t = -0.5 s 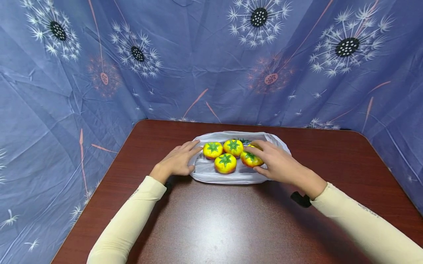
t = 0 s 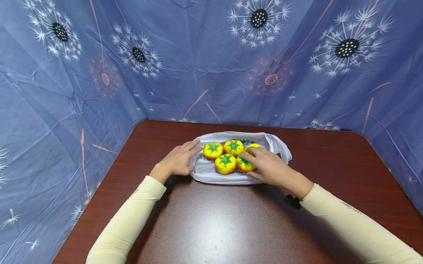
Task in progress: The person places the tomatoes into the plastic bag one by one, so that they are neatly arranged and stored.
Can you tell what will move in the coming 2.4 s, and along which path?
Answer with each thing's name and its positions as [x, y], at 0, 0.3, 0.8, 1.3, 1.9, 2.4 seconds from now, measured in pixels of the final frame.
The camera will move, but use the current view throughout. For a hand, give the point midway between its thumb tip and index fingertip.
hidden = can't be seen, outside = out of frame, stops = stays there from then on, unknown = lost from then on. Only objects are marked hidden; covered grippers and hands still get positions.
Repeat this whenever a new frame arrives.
right hand: [247, 166] [246, 167] [245, 169] [248, 168] [248, 168] [260, 166]

